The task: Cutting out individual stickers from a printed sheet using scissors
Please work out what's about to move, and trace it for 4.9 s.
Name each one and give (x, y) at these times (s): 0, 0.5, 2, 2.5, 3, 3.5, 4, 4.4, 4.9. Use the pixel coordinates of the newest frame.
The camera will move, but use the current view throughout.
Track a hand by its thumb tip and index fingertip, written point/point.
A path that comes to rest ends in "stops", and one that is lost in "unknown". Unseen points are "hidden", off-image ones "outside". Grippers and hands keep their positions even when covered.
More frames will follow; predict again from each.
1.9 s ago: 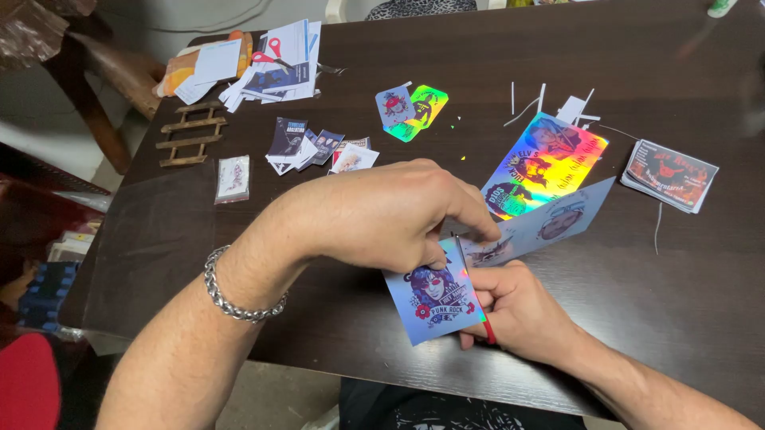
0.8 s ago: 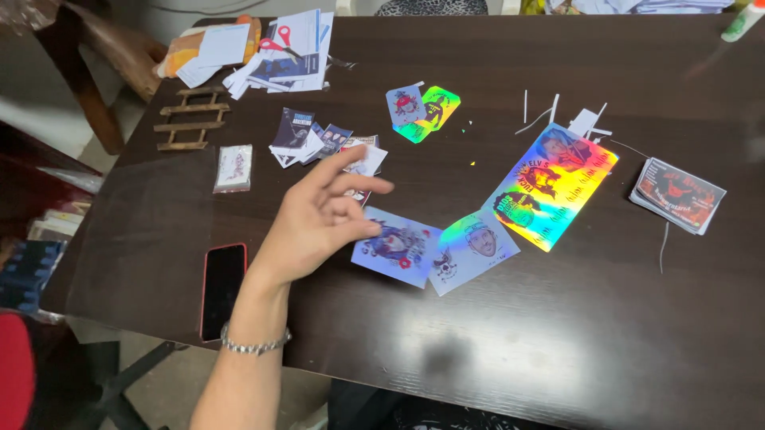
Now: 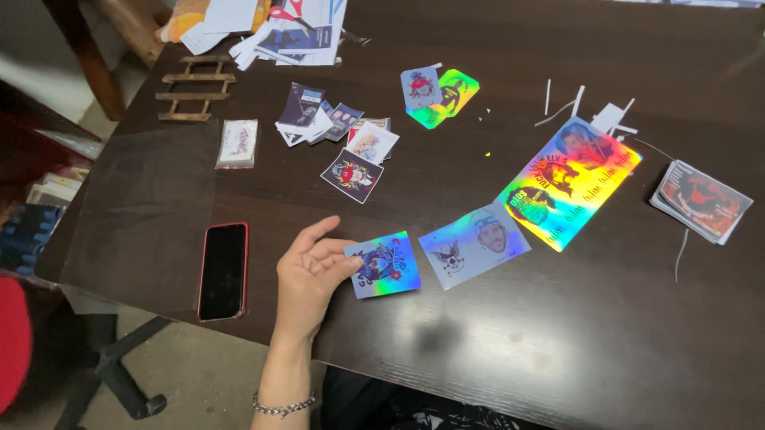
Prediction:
red-handled scissors: hidden hidden (492, 275) (466, 268) (446, 301) (448, 297) (474, 267) (493, 243) (502, 234)
holographic Gabba punk rock sticker: (382, 265) (397, 267) (395, 278) (378, 250) (393, 242) (397, 239) (408, 240) (431, 255) (427, 274)
left hand: (360, 266)/(337, 221) (375, 267)/(352, 223) (411, 297)/(408, 315) (400, 271)/(404, 282) (415, 262)/(420, 267) (405, 255)/(424, 261) (408, 256)/(413, 286) (419, 279)/(405, 299) (405, 275)/(398, 289)

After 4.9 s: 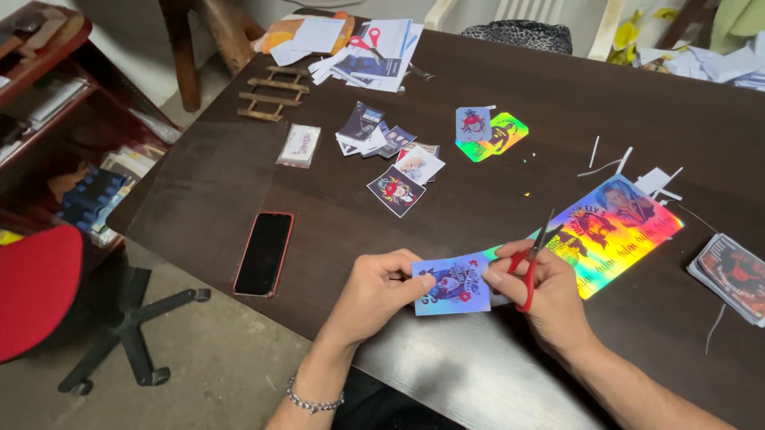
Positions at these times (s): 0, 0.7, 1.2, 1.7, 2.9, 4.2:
red-handled scissors: (531, 260) (522, 269) (524, 270) (520, 267) (476, 309) (479, 307)
holographic Gabba punk rock sticker: (452, 284) (448, 284) (449, 265) (463, 304) (443, 243) (449, 241)
left hand: (432, 279)/(423, 290) (408, 248)/(413, 251) (456, 279)/(458, 282) (452, 318)/(436, 320) (452, 261)/(461, 270) (459, 255)/(454, 275)
right hand: (489, 273)/(498, 259) (481, 281)/(493, 260) (485, 278)/(490, 280) (480, 282)/(490, 258) (445, 322)/(459, 322) (448, 318)/(465, 330)

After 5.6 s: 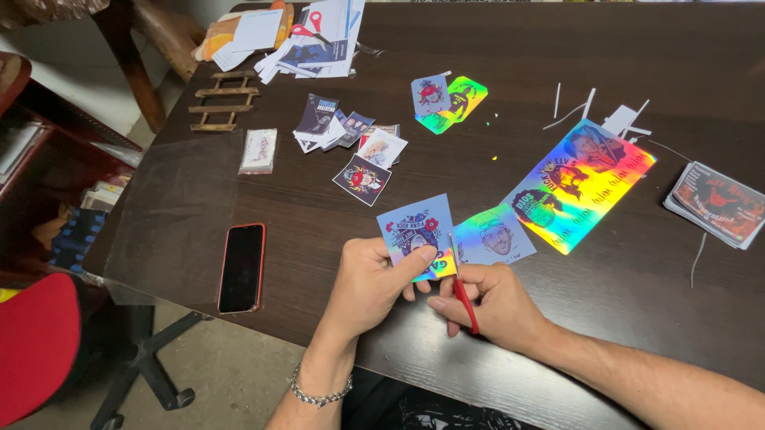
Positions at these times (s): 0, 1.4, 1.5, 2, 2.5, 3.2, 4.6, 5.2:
red-handled scissors: (459, 287) (460, 301) (460, 300) (462, 301) (460, 302) (461, 299) (467, 252) (452, 286)
holographic Gabba punk rock sticker: (417, 239) (419, 264) (420, 264) (423, 270) (420, 275) (426, 286) (390, 239) (397, 240)
thin holographic offcut strip: hidden hidden hidden hidden hidden (454, 264) (480, 193) (480, 193)
left hand: (431, 249)/(425, 278) (429, 248)/(404, 282) (430, 248)/(403, 282) (433, 254)/(399, 286) (428, 252)/(427, 264) (431, 261)/(430, 274) (415, 251)/(423, 253) (422, 251)/(430, 253)
right hand: (431, 303)/(449, 311) (428, 309)/(429, 314) (428, 307)/(424, 311) (433, 310)/(433, 319) (429, 319)/(437, 324) (432, 318)/(443, 323) (442, 282)/(439, 271) (428, 310)/(432, 296)

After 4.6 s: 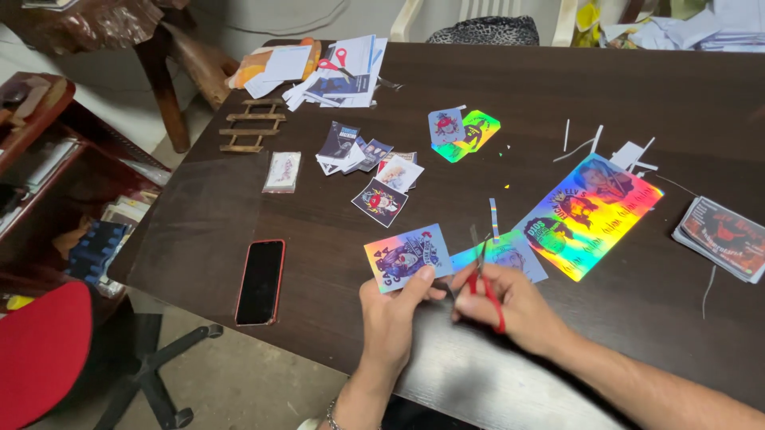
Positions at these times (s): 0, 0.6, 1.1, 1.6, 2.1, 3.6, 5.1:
red-handled scissors: (480, 275) (465, 307) stops
holographic Gabba punk rock sticker: (408, 258) (414, 259) (415, 260) (415, 262) (418, 264) (425, 274) (426, 283)
left hand: (431, 270)/(438, 273) (438, 271)/(445, 274) (438, 271)/(444, 277) (439, 273)/(443, 283) (429, 280)/(439, 281) (439, 277)/(432, 310) (441, 290)/(429, 312)
right hand: (456, 303)/(453, 292) (441, 330)/(445, 317) (440, 329)/(449, 324) (439, 329)/(451, 328) (440, 328)/(457, 337) (441, 326)/(459, 340) (439, 325)/(449, 333)

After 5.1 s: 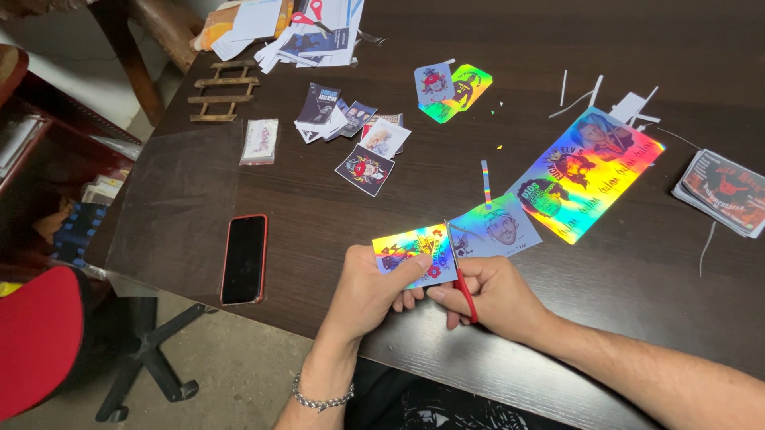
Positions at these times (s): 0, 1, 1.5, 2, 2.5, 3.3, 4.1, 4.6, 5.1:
red-handled scissors: (461, 277) (479, 238) (489, 235) (495, 230) (485, 234) (489, 233) (500, 217) (501, 220) (478, 239)
holographic Gabba punk rock sticker: (414, 256) (420, 264) (426, 252) (432, 240) (427, 244) (434, 236) (285, 132) (250, 115) (324, 140)
thin holographic offcut strip: (454, 248) hidden hidden (477, 291) stops
left hand: (430, 261)/(418, 285) (435, 269)/(421, 293) (366, 223)/(396, 240) (409, 247)/(416, 279) (384, 232)/(398, 238) (427, 223)/(422, 184) (299, 147)/(306, 168) (265, 127)/(273, 146) (346, 158)/(352, 173)
right hand: (429, 297)/(440, 304) (450, 245)/(457, 261) (449, 258)/(459, 234) (453, 248)/(467, 227) (447, 256)/(460, 236) (453, 249)/(467, 225) (462, 231)/(470, 212) (459, 237)/(467, 217) (443, 263)/(446, 253)

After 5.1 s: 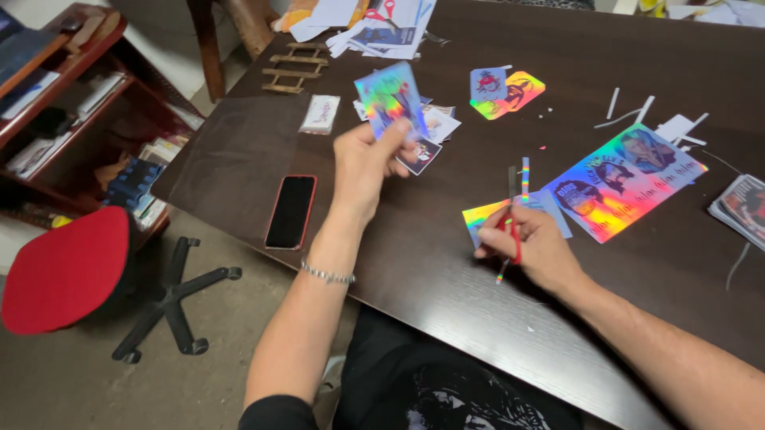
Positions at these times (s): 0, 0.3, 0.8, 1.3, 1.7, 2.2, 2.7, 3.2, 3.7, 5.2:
red-handled scissors: (513, 219) (494, 233) (492, 231) (491, 231) (491, 232) (493, 234) (492, 235) (490, 239) (492, 237) (489, 246)
holographic Gabba punk rock sticker: (391, 104) (458, 154) (462, 164) (463, 166) (463, 166) (465, 166) (466, 171) (462, 177) (467, 183) (459, 202)
left hand: (407, 122)/(408, 138) (472, 172)/(472, 182) (478, 184)/(478, 193) (477, 184)/(478, 194) (478, 185)/(480, 195) (483, 187)/(482, 197) (482, 193)/(482, 203) (483, 184)/(478, 199) (487, 191)/(480, 209) (474, 200)/(468, 211)
right hand: (476, 235)/(480, 229) (464, 252)/(464, 246) (464, 248)/(467, 246) (463, 247)/(465, 248) (463, 246)/(466, 249) (466, 245)/(471, 256) (464, 248)/(472, 259) (463, 251)/(471, 261) (463, 251)/(471, 261) (461, 256)/(469, 269)

